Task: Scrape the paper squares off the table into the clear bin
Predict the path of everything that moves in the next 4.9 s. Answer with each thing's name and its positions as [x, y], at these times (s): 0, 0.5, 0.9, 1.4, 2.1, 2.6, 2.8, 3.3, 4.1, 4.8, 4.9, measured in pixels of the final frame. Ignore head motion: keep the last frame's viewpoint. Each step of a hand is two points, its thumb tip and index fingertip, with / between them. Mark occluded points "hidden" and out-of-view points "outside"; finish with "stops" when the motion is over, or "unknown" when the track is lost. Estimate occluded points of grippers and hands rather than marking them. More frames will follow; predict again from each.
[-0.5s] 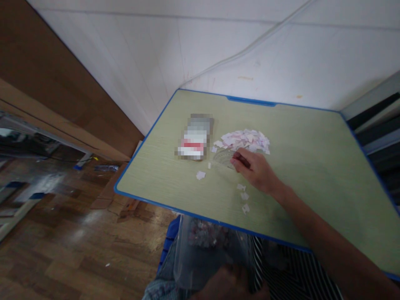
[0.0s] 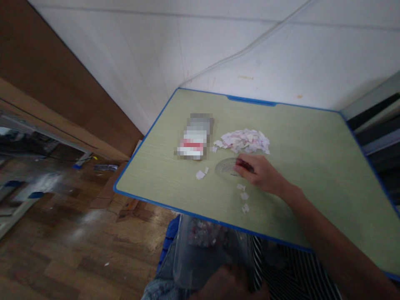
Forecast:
clear plastic protractor: [229, 167] [229, 173] [221, 166] [214, 189] [205, 209] [216, 209] [213, 196] [224, 177] [233, 175] [230, 193] [236, 187]
white paper square: [200, 175] [200, 175] [200, 175] [200, 175] [200, 175] [200, 175] [200, 175] [200, 175] [200, 175] [216, 204] [222, 200]
right hand: [235, 167]/[241, 171] [236, 172]/[244, 177] [228, 167]/[231, 173] [220, 187]/[224, 192] [210, 211]/[219, 217] [220, 208]/[233, 214] [219, 196]/[227, 201] [228, 178]/[232, 185] [238, 176]/[249, 183] [235, 192]/[245, 197] [239, 188]/[250, 194]

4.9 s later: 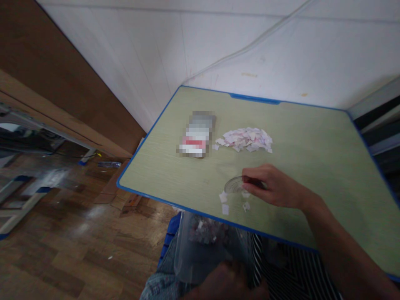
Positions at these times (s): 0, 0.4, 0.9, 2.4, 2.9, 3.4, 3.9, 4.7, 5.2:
clear plastic protractor: [237, 185] [242, 186] [255, 185] [255, 188] [259, 190] [262, 178] [269, 211] [255, 222] [246, 211]
white paper square: [223, 197] [232, 194] stops
right hand: [240, 186]/[251, 192] [246, 186]/[258, 192] [256, 183]/[270, 188] [257, 184]/[273, 189] [262, 187]/[278, 192] [265, 177]/[279, 184] [279, 216]/[281, 225] [262, 224]/[266, 232] [256, 215]/[256, 223]

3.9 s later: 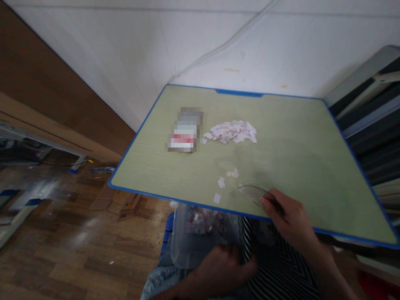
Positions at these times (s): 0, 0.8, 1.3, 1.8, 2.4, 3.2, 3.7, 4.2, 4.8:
clear plastic protractor: [254, 195] [242, 207] [234, 197] [234, 180] [192, 174] [202, 196] [223, 186] [238, 186] [262, 180]
left hand: [244, 270]/[252, 258] [243, 268]/[252, 257] [243, 268]/[250, 258] [243, 266]/[252, 257] [245, 264]/[252, 257] [245, 264]/[252, 257] [243, 263]/[252, 256] [243, 265]/[252, 256] [237, 263]/[248, 253]
right hand: [262, 198]/[265, 206] [248, 207]/[252, 215] [242, 200]/[243, 207] [241, 183]/[245, 193] [198, 172]/[202, 176] [206, 200]/[211, 205] [229, 189]/[231, 194] [245, 176]/[240, 186] [271, 180]/[268, 184]

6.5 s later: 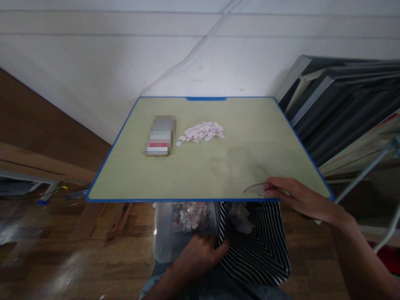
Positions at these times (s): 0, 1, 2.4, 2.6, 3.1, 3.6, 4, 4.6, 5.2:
clear plastic protractor: [258, 190] [259, 179] [210, 145] [213, 150] [215, 150] [233, 145] [229, 144] [238, 159] [228, 153]
pile of paper squares: [202, 132] [202, 132] [205, 137] [204, 140] stops
left hand: [215, 250]/[225, 243] [219, 252]/[228, 241] [223, 254]/[230, 242] stops
right hand: [267, 189]/[268, 196] [266, 181]/[267, 186] [218, 145]/[214, 148] [218, 148]/[215, 151] [225, 147]/[223, 150] [237, 147]/[240, 151] [235, 145]/[238, 149] [238, 157]/[247, 159] [231, 153]/[240, 156]

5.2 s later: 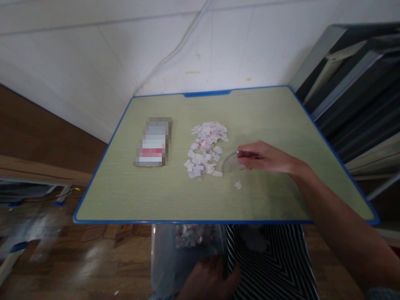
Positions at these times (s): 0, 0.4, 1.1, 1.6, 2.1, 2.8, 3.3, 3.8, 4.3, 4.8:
clear plastic protractor: [233, 163] [231, 174] [231, 164] [242, 162] [245, 165] [224, 163] [225, 169] [227, 171] [233, 169] [226, 168]
right hand: [237, 163]/[248, 166] [234, 169]/[245, 172] [236, 163]/[247, 168] [246, 159]/[257, 163] [248, 162]/[262, 165] [231, 164]/[240, 168] [231, 167]/[241, 171] [233, 170]/[244, 173] [236, 168]/[247, 172] [231, 168]/[242, 171]

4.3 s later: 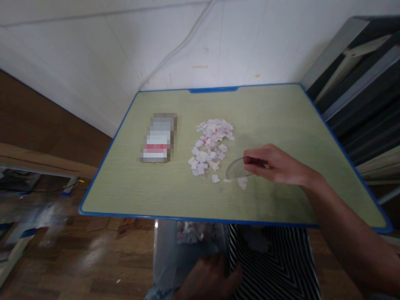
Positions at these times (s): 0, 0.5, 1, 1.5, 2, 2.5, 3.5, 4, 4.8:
clear plastic protractor: [238, 168] [231, 166] [238, 170] [245, 165] [238, 168] [238, 168] [237, 163] [238, 172] [243, 181]
right hand: [241, 167]/[253, 172] [236, 167]/[247, 171] [243, 166]/[253, 171] [249, 163]/[261, 169] [243, 166]/[252, 173] [246, 167]/[255, 174] [243, 167]/[251, 174] [244, 171]/[254, 179] [251, 180]/[263, 186]

